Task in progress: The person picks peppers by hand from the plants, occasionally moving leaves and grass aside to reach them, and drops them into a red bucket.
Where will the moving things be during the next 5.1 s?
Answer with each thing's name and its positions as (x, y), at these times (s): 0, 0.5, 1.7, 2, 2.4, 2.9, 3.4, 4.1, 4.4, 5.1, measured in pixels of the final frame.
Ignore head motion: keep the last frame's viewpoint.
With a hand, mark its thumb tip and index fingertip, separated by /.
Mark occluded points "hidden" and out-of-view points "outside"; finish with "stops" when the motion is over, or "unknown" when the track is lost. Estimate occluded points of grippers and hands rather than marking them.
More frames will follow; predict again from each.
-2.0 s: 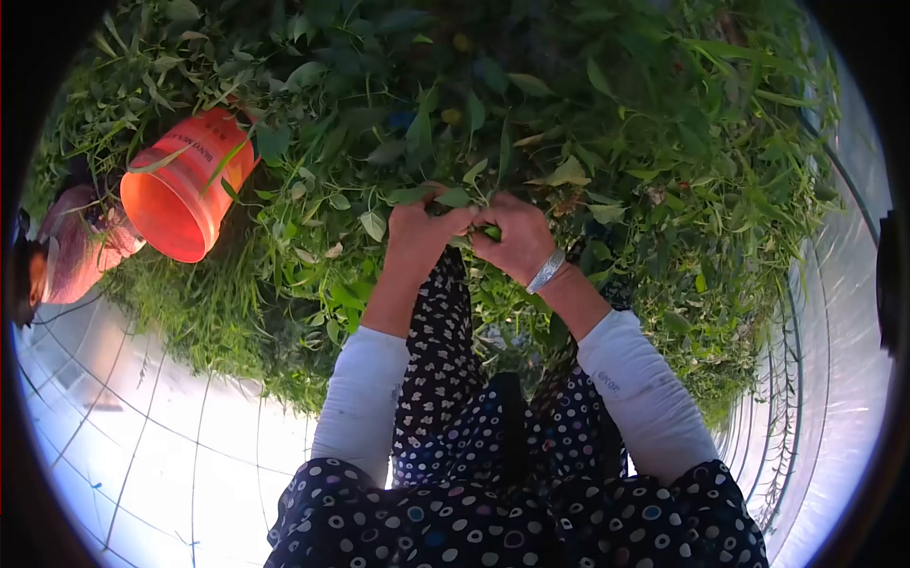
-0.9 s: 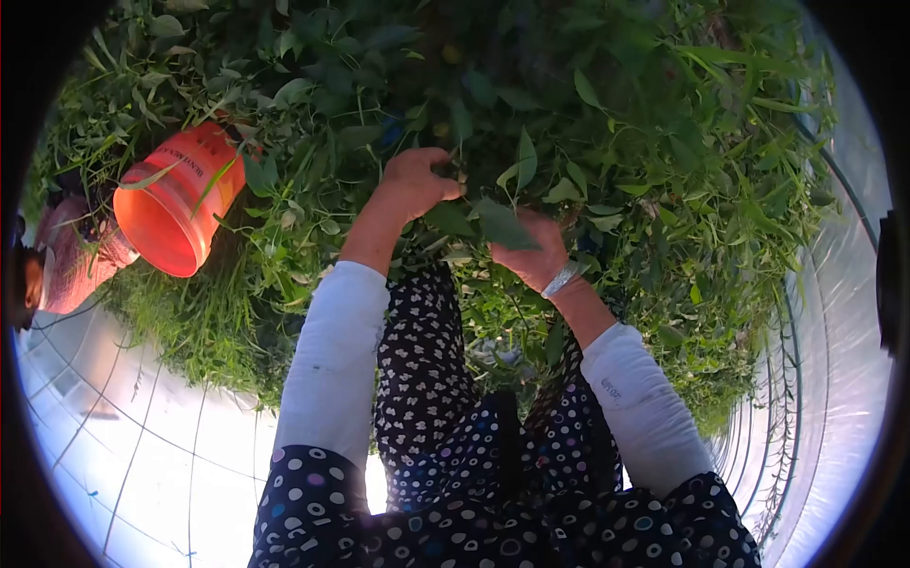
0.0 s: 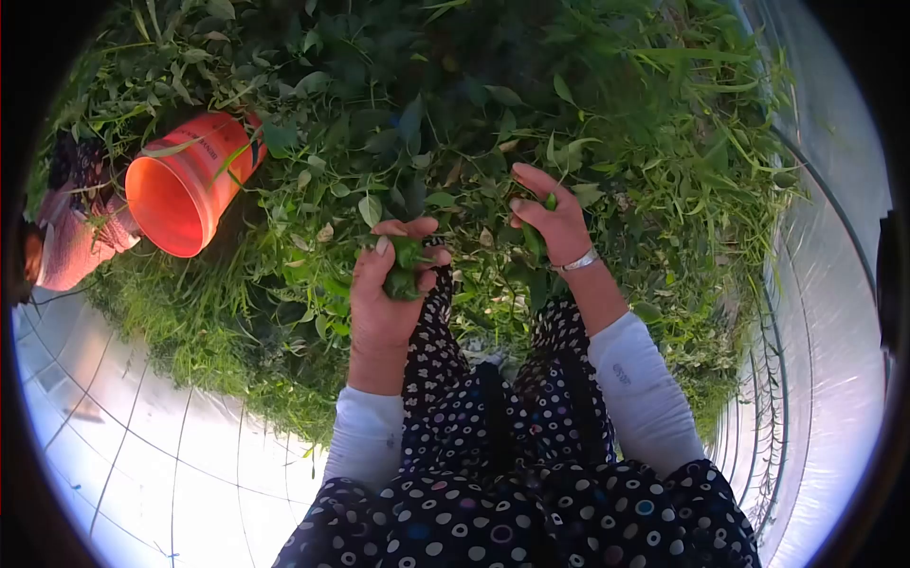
bunch of green peppers: (405, 266) (562, 501) outside outside outside outside outside outside (182, 527) (161, 427)
leafy pepper sprig: hidden hidden hidden hidden outside hidden hidden (739, 557) hidden hidden
left hand: (379, 242)/(400, 232) (542, 476)/(559, 429) outside outside outside outside outside outside (167, 525)/(156, 519) (145, 434)/(142, 413)
right hand: (516, 206)/(516, 171) (598, 510)/(588, 481) unknown

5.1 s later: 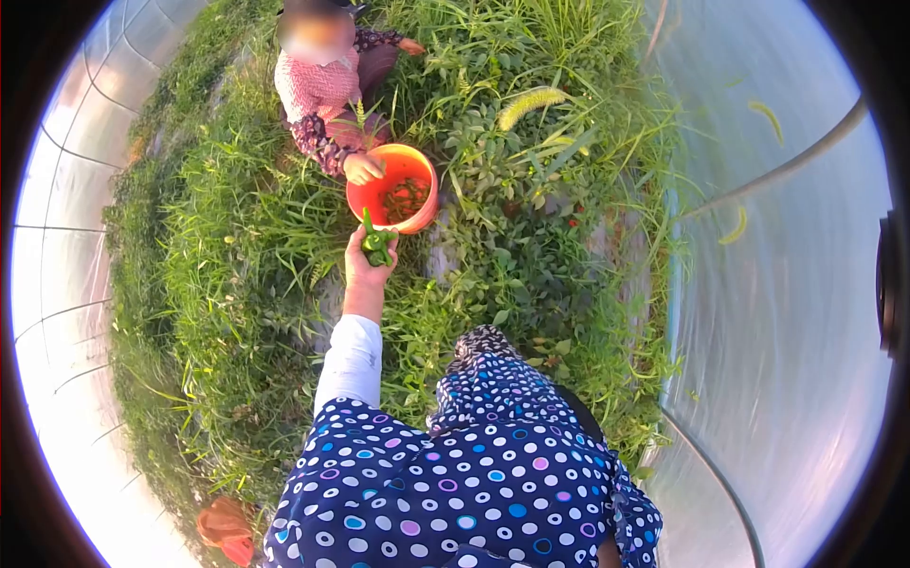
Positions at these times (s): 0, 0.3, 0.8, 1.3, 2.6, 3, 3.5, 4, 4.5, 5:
bunch of green peppers: (377, 244) (371, 183) hidden hidden hidden hidden hidden hidden hidden hidden
left hand: (356, 226)/(375, 224) (325, 178)/(347, 192) (392, 277)/(392, 280) (428, 358)/(429, 352) (408, 256)/(409, 255) (439, 220)/(440, 220) (577, 262)/(569, 260) (482, 275)/(472, 287) (472, 263)/(471, 271) (477, 251)/(469, 257)
right hand: (617, 473)/(613, 471) (617, 472)/(613, 469) (643, 449)/(655, 434) (721, 469)/(735, 457) (689, 412)/(691, 409) (690, 322)/(687, 320) (621, 200)/(612, 198) (524, 214)/(521, 215) (486, 257)/(489, 256) (509, 271)/(495, 267)

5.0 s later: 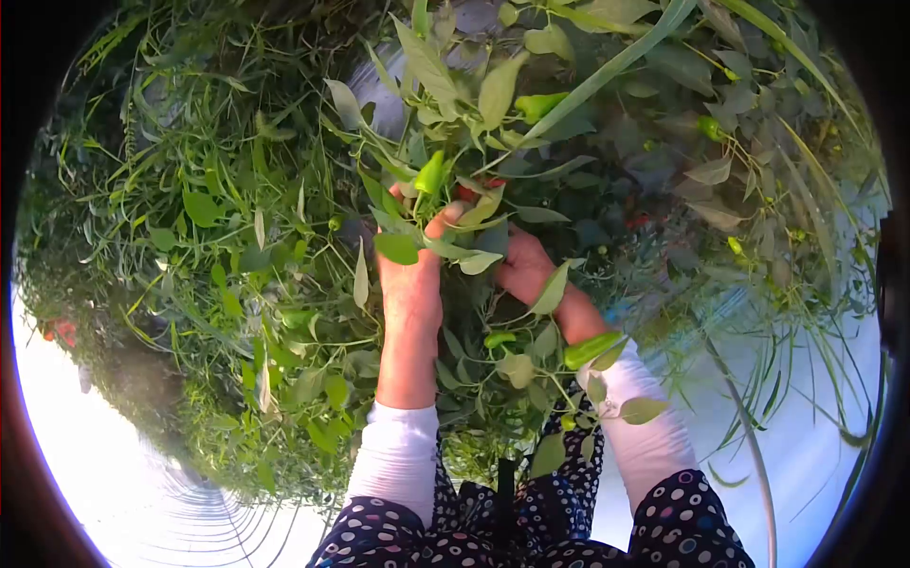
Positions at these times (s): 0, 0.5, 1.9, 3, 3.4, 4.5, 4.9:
handful of red and green peppers: (483, 187) (483, 187) (483, 187) (494, 213) (498, 221) (493, 52) (482, 108)
left hand: (449, 213)/(420, 186) (431, 210)/(414, 195) (363, 208)/(381, 193) (356, 203)/(414, 188) (368, 197)/(429, 187) (378, 202)/(425, 195) (373, 202)/(415, 187)
right hand: (486, 266)/(466, 233) (490, 274)/(474, 228) (390, 206)/(375, 152) (472, 202)/(467, 198) (490, 212)/(482, 200) (444, 83)/(463, 69) (444, 128)/(439, 111)

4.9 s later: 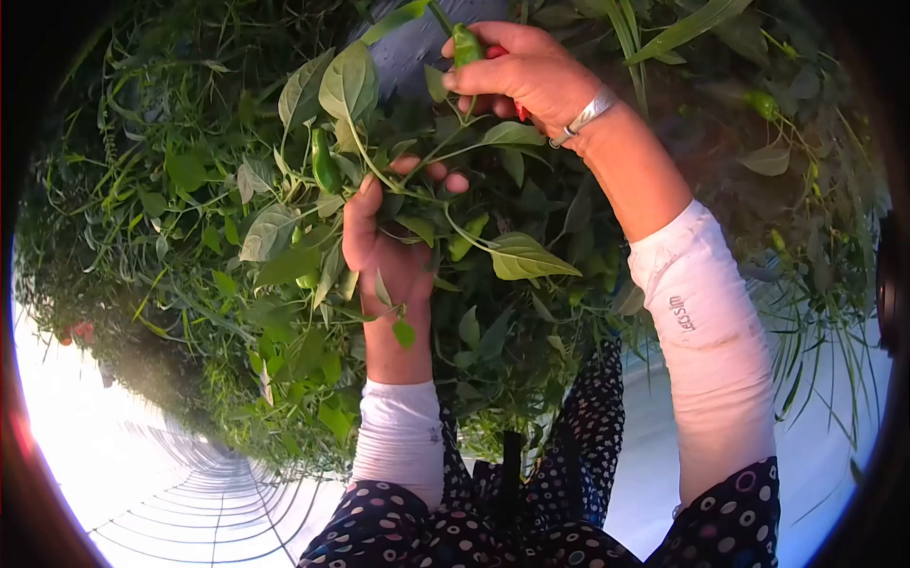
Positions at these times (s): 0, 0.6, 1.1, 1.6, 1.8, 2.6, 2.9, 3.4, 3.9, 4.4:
handful of red and green peppers: (491, 64) (496, 69) (454, 253) (432, 355) (494, 289) (507, 430) (746, 277) (542, 362) (514, 314) (703, 349)
left hand: (365, 185)/(414, 164) (405, 168)/(430, 152) (402, 160)/(414, 153) (362, 168)/(386, 155) (380, 171)/(399, 155) (336, 187)/(364, 161) (338, 192)/(364, 167) (344, 178)/(375, 153) (467, 199)/(462, 128) (363, 186)/(382, 163)
right hand: (444, 91)/(439, 71) (435, 114)/(419, 95) (365, 300)/(361, 287) (427, 354)/(420, 334) (454, 279)/(453, 268) (495, 442)/(494, 435) (738, 245)/(743, 211) (543, 373)/(516, 353) (518, 328)/(495, 303) (709, 288)/(665, 232)

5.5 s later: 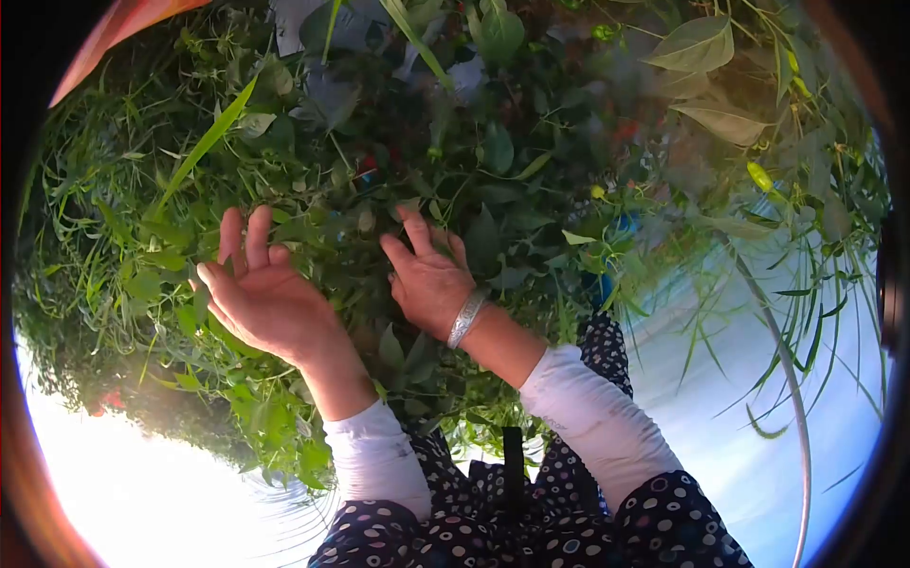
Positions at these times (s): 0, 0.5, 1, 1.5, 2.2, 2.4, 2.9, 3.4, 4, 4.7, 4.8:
bunch of green peppers: hidden hidden hidden hidden (622, 274) (622, 274) (622, 274) (676, 268) (664, 289) hidden hidden
left hand: (202, 269)/(204, 234) (444, 265)/(448, 248) (464, 281)/(453, 264) (472, 216)/(458, 187) (615, 361)/(596, 319) (607, 351)/(594, 302) (616, 364)/(625, 319) (631, 325)/(631, 308) (633, 322)/(633, 316) (620, 322)/(622, 318) (620, 323)/(623, 320)
right hand: (397, 276)/(391, 239) (476, 332)/(463, 305) (525, 173)/(546, 151) (632, 226)/(620, 217) (630, 293)/(627, 287) (635, 295)/(630, 278) (694, 327)/(704, 294) (667, 285)/(681, 247) (667, 309)/(652, 286) (623, 308)/(628, 283) (626, 305)/(628, 283)

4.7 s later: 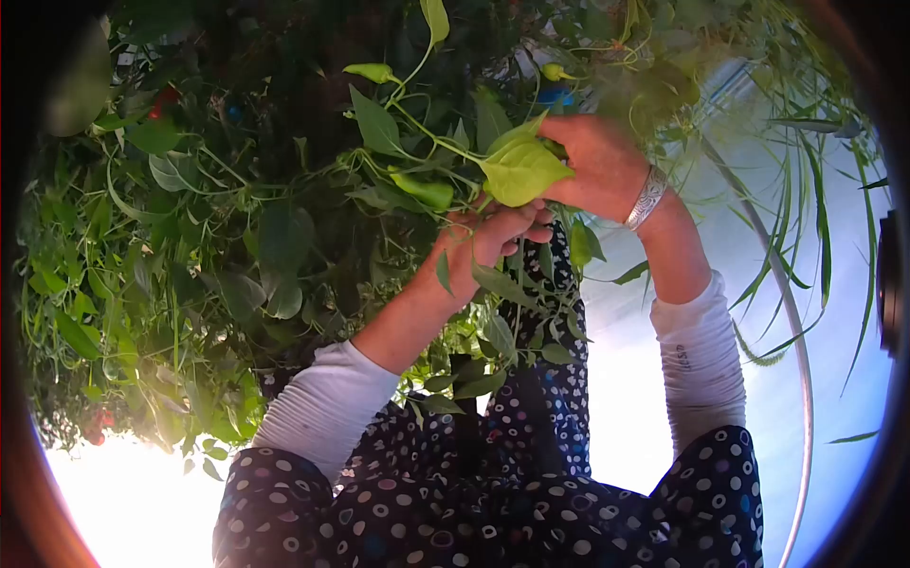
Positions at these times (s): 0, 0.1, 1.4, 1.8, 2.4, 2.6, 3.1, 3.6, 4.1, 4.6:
bunch of green peppers: hidden hidden (584, 186) (586, 197) (548, 261) (575, 265) (496, 339) (674, 356) (447, 30) (493, 83)
left hand: (527, 207)/(534, 202) (525, 207)/(534, 204) (523, 193)/(527, 200) (529, 222)/(530, 201) (533, 264)/(533, 222) (504, 233)/(533, 211) (525, 188)/(526, 217) (528, 215)/(527, 227) (523, 243)/(509, 247) (465, 114)/(383, 50)
right hand: (529, 185)/(538, 151) (533, 180)/(537, 152) (575, 201)/(584, 164) (560, 228)/(561, 199) (530, 297)/(501, 242) (556, 309)/(539, 261) (517, 330)/(506, 304) (659, 409)/(664, 355) (424, 6)/(430, 13) (490, 93)/(476, 65)

